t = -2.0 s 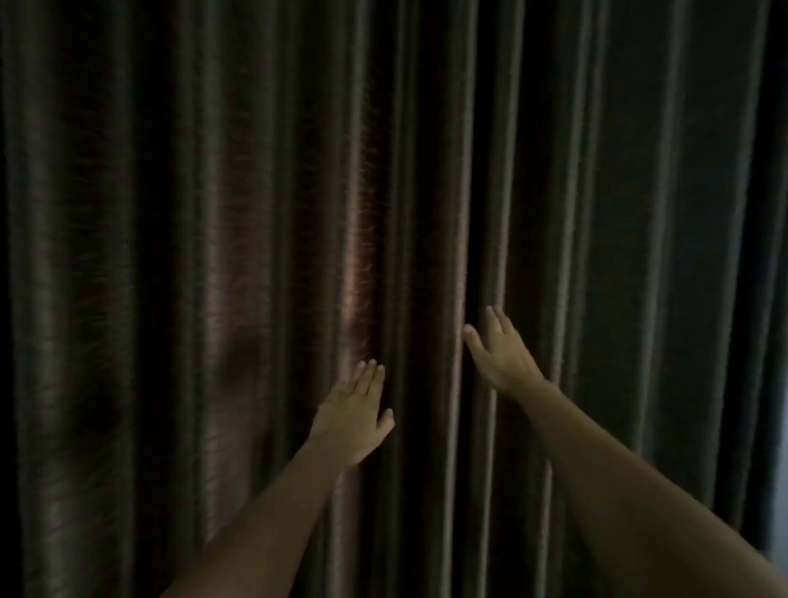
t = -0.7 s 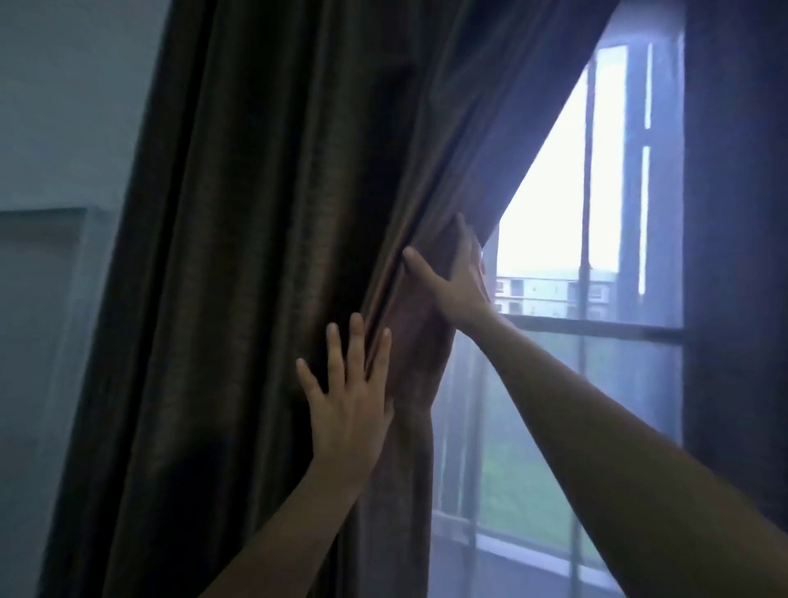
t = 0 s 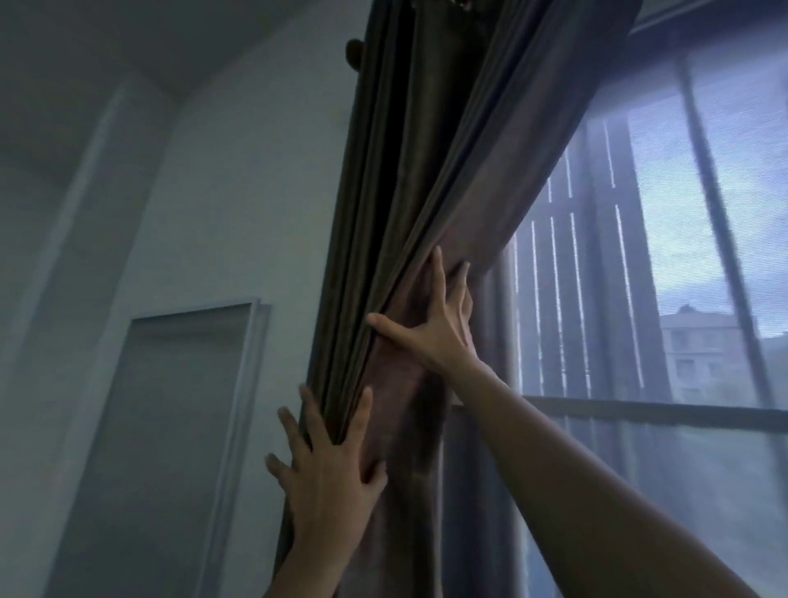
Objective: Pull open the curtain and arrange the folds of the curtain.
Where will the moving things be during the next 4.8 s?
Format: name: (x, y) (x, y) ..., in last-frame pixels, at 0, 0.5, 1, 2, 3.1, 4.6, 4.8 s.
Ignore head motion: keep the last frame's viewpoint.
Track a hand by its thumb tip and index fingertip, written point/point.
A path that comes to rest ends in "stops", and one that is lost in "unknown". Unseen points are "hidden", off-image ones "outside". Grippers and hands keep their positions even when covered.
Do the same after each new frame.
brown curtain panel: (406, 296) (333, 305) (328, 386) (635, 519) hidden hidden hidden
left hand: (396, 484)/(358, 384) (299, 452)/(276, 448) (290, 483)/(252, 464) outside unknown
right hand: (369, 319)/(436, 246) (275, 324)/(330, 268) (305, 367)/(337, 319) unknown

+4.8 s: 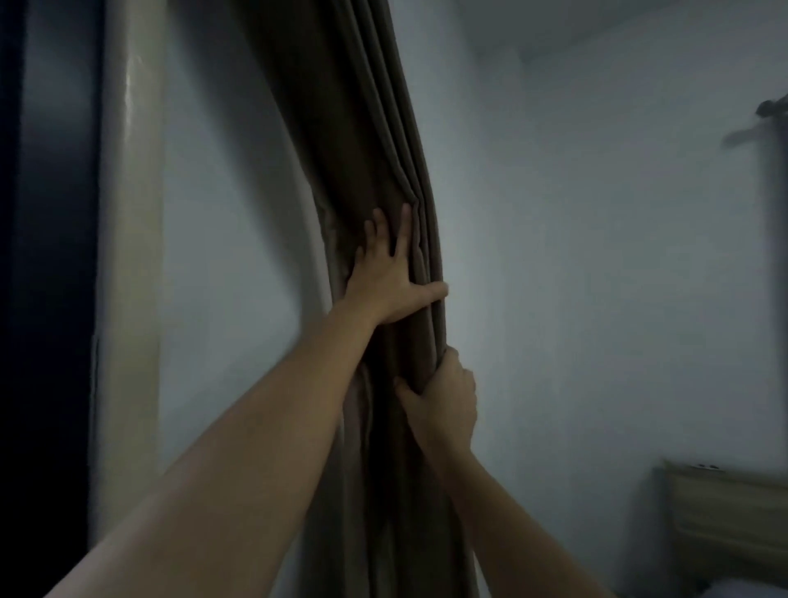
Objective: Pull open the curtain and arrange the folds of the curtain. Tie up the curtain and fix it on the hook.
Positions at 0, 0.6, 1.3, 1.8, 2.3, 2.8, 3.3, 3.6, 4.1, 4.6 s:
brown curtain panel: (388, 271) (345, 347) (352, 501) outside outside outside outside outside outside outside
left hand: (450, 284)/(402, 201) (363, 447)/(225, 370) outside outside outside outside outside outside outside outside
right hand: (398, 374)/(428, 352) outside/(330, 466) outside outside outside/(391, 594) outside/(139, 558) outside outside outside outside

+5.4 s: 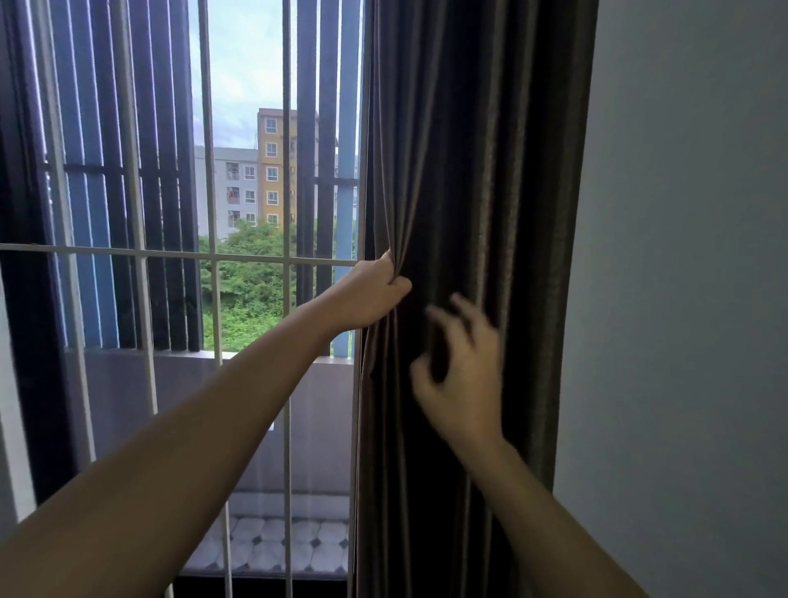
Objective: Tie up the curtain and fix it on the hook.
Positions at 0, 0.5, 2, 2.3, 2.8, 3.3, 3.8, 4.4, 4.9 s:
brown curtain panel: (470, 284) (467, 302) (483, 331) (472, 318) (450, 337) (448, 341) (439, 315) (442, 295) (465, 306)
left hand: (405, 279)/(399, 282) (398, 274)/(398, 272) (441, 289)/(439, 301) (425, 303)/(421, 301) (452, 305)/(460, 291) (456, 307)/(454, 297) (408, 309)/(421, 306) (418, 293)/(400, 300) (455, 303)/(474, 301)
right hand: (419, 356)/(431, 305) (419, 368)/(424, 312) (402, 430)/(399, 381) (478, 373)/(511, 320) (446, 427)/(436, 358) (423, 398)/(430, 370) (494, 291)/(454, 293) (433, 310)/(422, 301) (394, 357)/(439, 314)

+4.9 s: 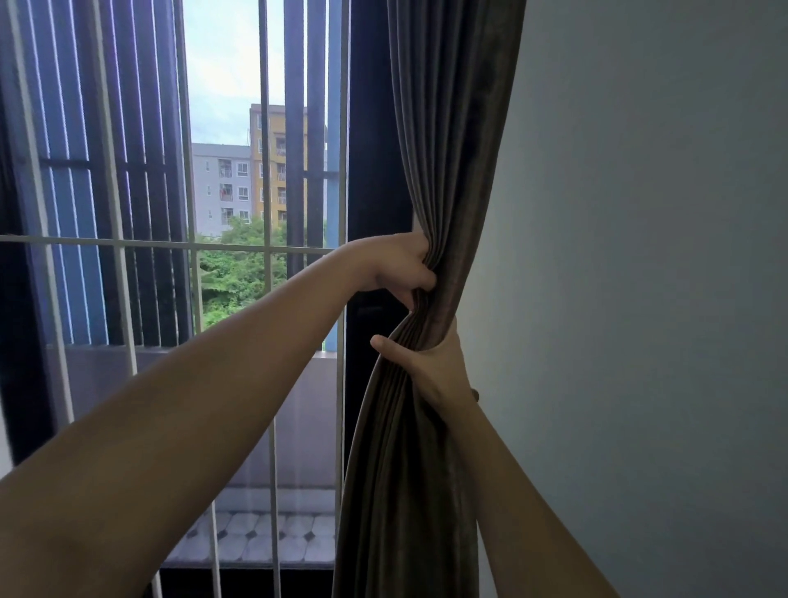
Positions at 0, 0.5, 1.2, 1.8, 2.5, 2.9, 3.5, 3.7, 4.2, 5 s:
brown curtain panel: (441, 290) (456, 297) (492, 316) (556, 327) (501, 329) (467, 335) (469, 338) (463, 339) (450, 362) (450, 345)
brown fabric tieback strap: hidden hidden hidden (449, 535) (359, 439) (370, 491) (355, 513) (427, 540) (479, 585) (503, 486)
left hand: (430, 287)/(449, 285) (450, 290)/(467, 286) (466, 296)/(462, 292) (455, 443)/(440, 442) (425, 391)/(410, 404) (425, 449)/(410, 456) (409, 420)/(404, 442) (445, 429)/(445, 452) (472, 476)/(462, 462) (483, 458)/(486, 461)
right hand: (371, 341)/(417, 299) (392, 347)/(418, 315) (469, 362)/(474, 348) (530, 349)/(536, 340) (477, 351)/(479, 339) (443, 361)/(447, 350) (442, 369)/(440, 355) (434, 364)/(437, 343) (431, 401)/(449, 349) (424, 361)/(434, 357)

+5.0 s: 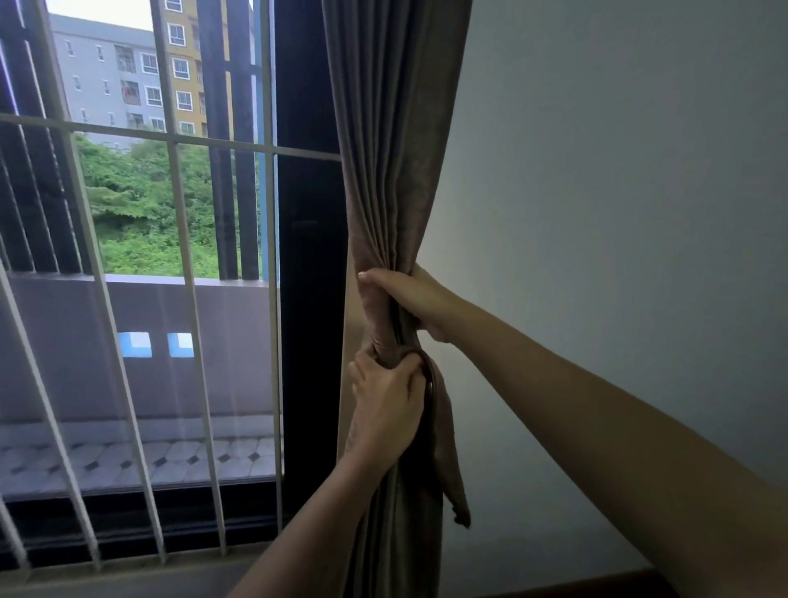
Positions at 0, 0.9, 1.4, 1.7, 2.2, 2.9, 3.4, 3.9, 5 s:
brown curtain panel: (388, 259) (393, 251) (395, 246) (397, 249) (440, 248) (457, 251) (452, 252) (434, 250) (425, 257)
brown fabric tieback strap: (433, 395) (399, 364) (433, 374) (436, 392) (445, 364) (434, 381) (427, 378) (423, 372) (407, 378)
left hand: (416, 370)/(419, 373) (409, 356)/(382, 334) (432, 346)/(385, 330) (413, 342)/(384, 337) (450, 362)/(424, 339) (429, 341)/(395, 312) (417, 347)/(408, 346) (412, 341)/(404, 355) (398, 362)/(381, 367)
right hand: (359, 275)/(371, 272) (367, 272)/(386, 269) (370, 270)/(390, 273) (421, 355)/(406, 305) (444, 334)/(437, 330) (421, 350)/(426, 318) (416, 348)/(424, 320) (394, 314)/(425, 265) (399, 305)/(427, 264)

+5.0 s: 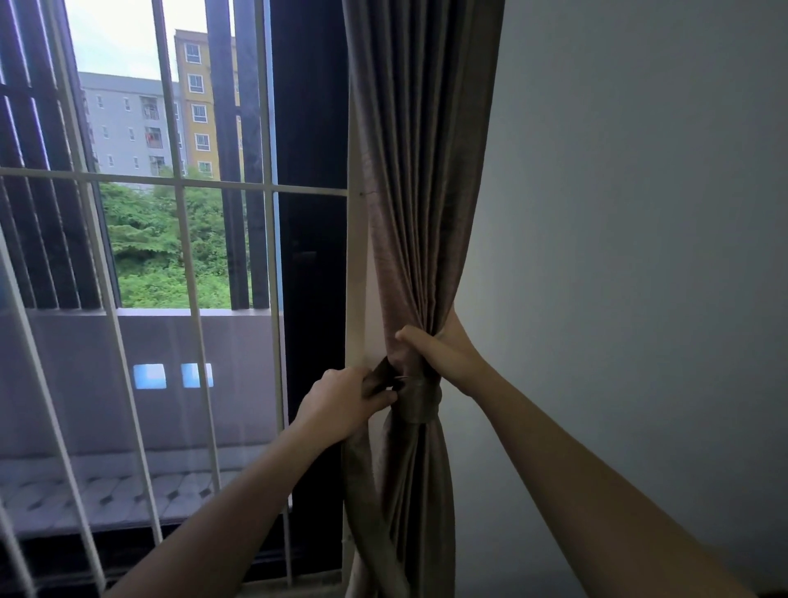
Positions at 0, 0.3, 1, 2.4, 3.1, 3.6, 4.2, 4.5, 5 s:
brown curtain panel: (419, 284) (422, 283) (407, 289) (381, 284) (344, 285) (336, 285) (335, 282) stops
brown fabric tieback strap: (406, 404) (410, 401) (397, 397) (392, 379) (355, 373) stops
left hand: (396, 389)/(380, 394) (392, 378)/(385, 388) (375, 359)/(361, 388) (412, 391)/(368, 356) (361, 368)/(334, 341) (342, 369)/(327, 336) (345, 367)/(321, 342) (343, 368)/(323, 345) (345, 370)/(324, 348)
right hand: (395, 332)/(422, 290) (396, 332)/(426, 287) (406, 356)/(422, 315) (402, 358)/(403, 356) (367, 362)/(379, 368) (382, 369)/(389, 392) (418, 362)/(413, 352) (410, 358)/(403, 345) (414, 359)/(412, 348)

